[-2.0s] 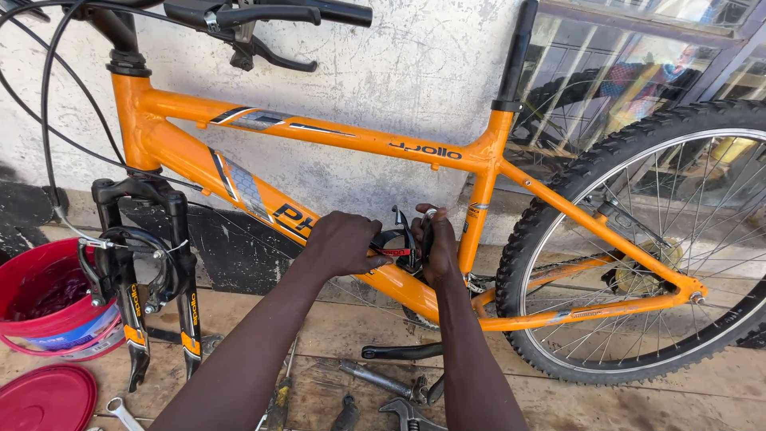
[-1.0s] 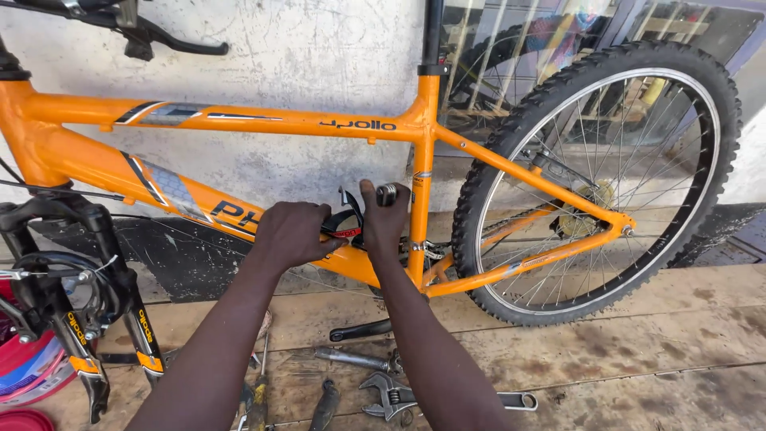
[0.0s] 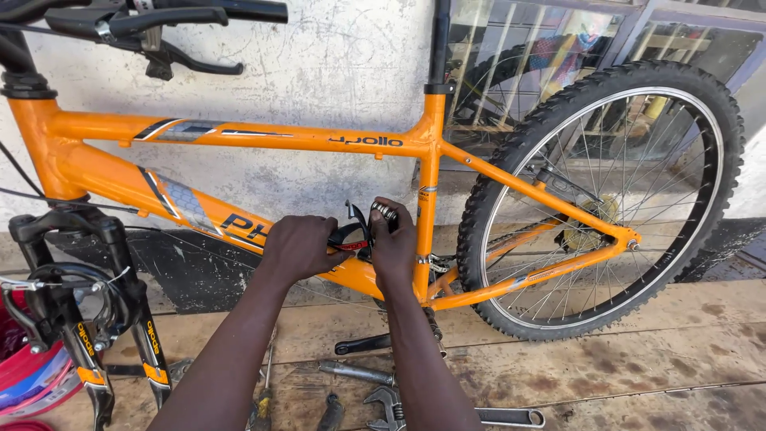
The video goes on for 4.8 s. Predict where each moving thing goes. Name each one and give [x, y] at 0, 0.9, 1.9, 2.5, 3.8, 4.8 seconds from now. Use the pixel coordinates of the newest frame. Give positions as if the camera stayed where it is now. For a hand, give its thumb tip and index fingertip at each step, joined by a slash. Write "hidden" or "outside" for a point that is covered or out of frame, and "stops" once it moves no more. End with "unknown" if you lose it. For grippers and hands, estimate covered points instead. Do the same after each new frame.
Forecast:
folding hex key multi-tool: [382, 219] [385, 221] [382, 219] [386, 187] [365, 208] [370, 212]
left hand: [342, 256]/[330, 233] [345, 256]/[330, 235] [332, 252]/[331, 232] [334, 260]/[332, 230] [339, 237]/[343, 233] [336, 257]/[341, 249]
right hand: [378, 213]/[376, 202] [405, 206]/[385, 201] [394, 186]/[372, 198] [407, 150]/[387, 162] [372, 194]/[361, 187] [382, 195]/[371, 190]

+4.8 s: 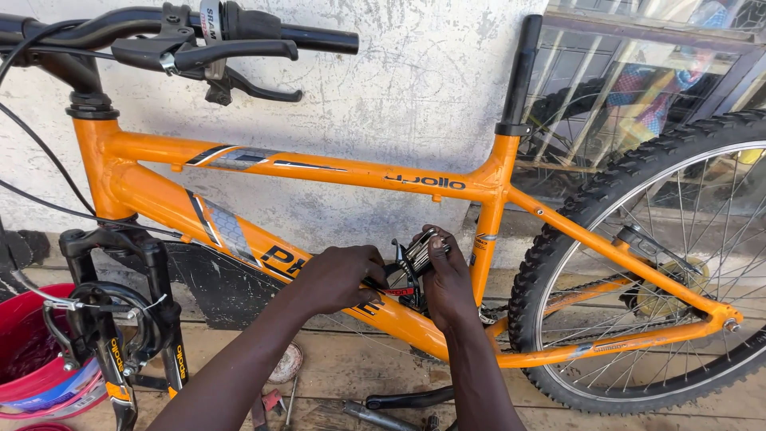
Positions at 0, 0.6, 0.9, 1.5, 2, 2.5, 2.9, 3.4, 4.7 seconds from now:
left hand: [379, 299]/[384, 290] [379, 295]/[384, 289] [383, 297]/[385, 288] [393, 278]/[392, 273] [387, 275]/[386, 269] [390, 271]/[386, 268] [386, 276]/[387, 277] [383, 250]/[389, 260] [409, 271]/[399, 267]
right hand: [436, 237]/[423, 227] [434, 239]/[421, 227] [421, 245]/[422, 237] [424, 245]/[437, 239] [423, 258]/[428, 247] [422, 254]/[424, 247] [419, 256]/[426, 240] [422, 258]/[419, 247] [413, 214]/[398, 197]

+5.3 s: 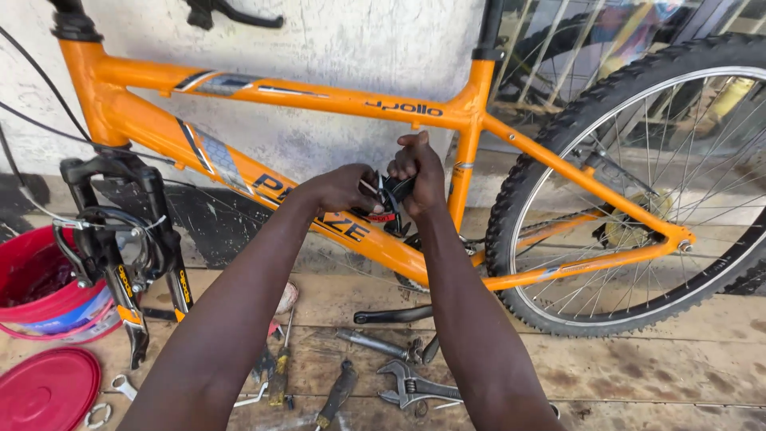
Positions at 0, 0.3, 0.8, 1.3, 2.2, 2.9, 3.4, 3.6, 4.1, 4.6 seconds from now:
folding hex key multi-tool: [401, 187] [386, 181] [387, 179] [376, 189] [390, 180] [384, 183] [391, 174] [389, 178] stops
left hand: [387, 212]/[380, 195] [383, 211]/[371, 195] [385, 213]/[371, 196] [381, 213]/[367, 197] [381, 208]/[368, 202] [379, 209]/[368, 195] [364, 214]/[364, 210] [364, 214]/[367, 210] [370, 215]/[366, 207] [346, 208]/[348, 204]
right hand: [428, 132]/[400, 142] [400, 155]/[402, 155] [399, 158]/[399, 147] [383, 145]/[389, 146] [429, 134]/[393, 154] [397, 148]/[382, 145] [376, 159]/[396, 156] [383, 170]/[398, 154] [391, 165]/[406, 168] [411, 168]/[395, 153]

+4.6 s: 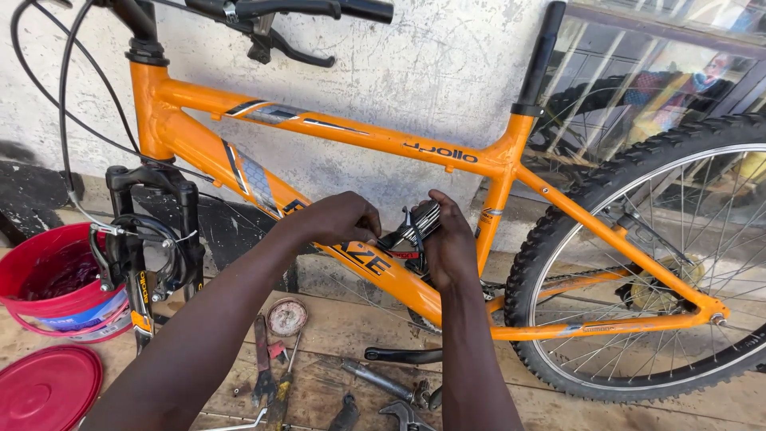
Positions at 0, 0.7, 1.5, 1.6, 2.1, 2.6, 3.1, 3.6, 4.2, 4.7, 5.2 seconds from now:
left hand: [377, 241]/[380, 237] [392, 247]/[393, 244] [393, 248]/[393, 243] [392, 249]/[392, 244] [393, 248]/[391, 243] [395, 248]/[390, 245] [393, 248]/[393, 243] stops
right hand: [446, 208]/[432, 192] [431, 213]/[444, 206] [438, 194]/[451, 198] [443, 182]/[432, 182] [457, 174]/[431, 189] [444, 181]/[429, 190] [452, 201]/[451, 198] [422, 211]/[440, 202] [439, 179]/[421, 184] [457, 196]/[443, 197] [430, 187]/[417, 182]

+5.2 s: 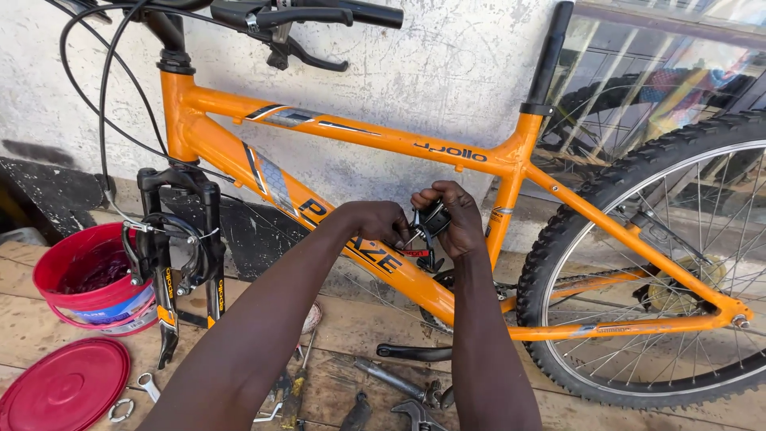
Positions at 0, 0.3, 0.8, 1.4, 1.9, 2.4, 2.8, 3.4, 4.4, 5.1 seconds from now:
folding hex key multi-tool: [436, 217] [432, 226] [431, 220] [435, 218] [438, 222] [518, 355] [484, 419] hidden [456, 234] [443, 229]
right hand: [447, 190]/[434, 185] [467, 183]/[444, 192] [443, 181]/[448, 180] [440, 197]/[440, 191] [478, 185]/[460, 182] [550, 322]/[518, 333] [510, 373]/[485, 381] [489, 408]/[467, 411] [480, 201]/[475, 196] [462, 197]/[458, 194]

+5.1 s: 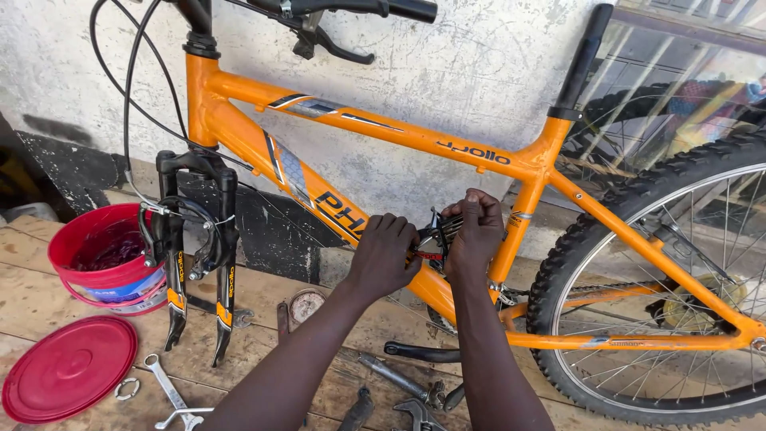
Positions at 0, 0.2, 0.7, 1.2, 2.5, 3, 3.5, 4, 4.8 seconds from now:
right hand: [474, 196]/[470, 193] [476, 199]/[473, 196] [467, 195]/[461, 194] [473, 199]/[465, 195] [469, 219]/[472, 209] [478, 215]/[486, 203] [455, 223]/[473, 209] [465, 226]/[472, 211] [447, 216]/[452, 196]

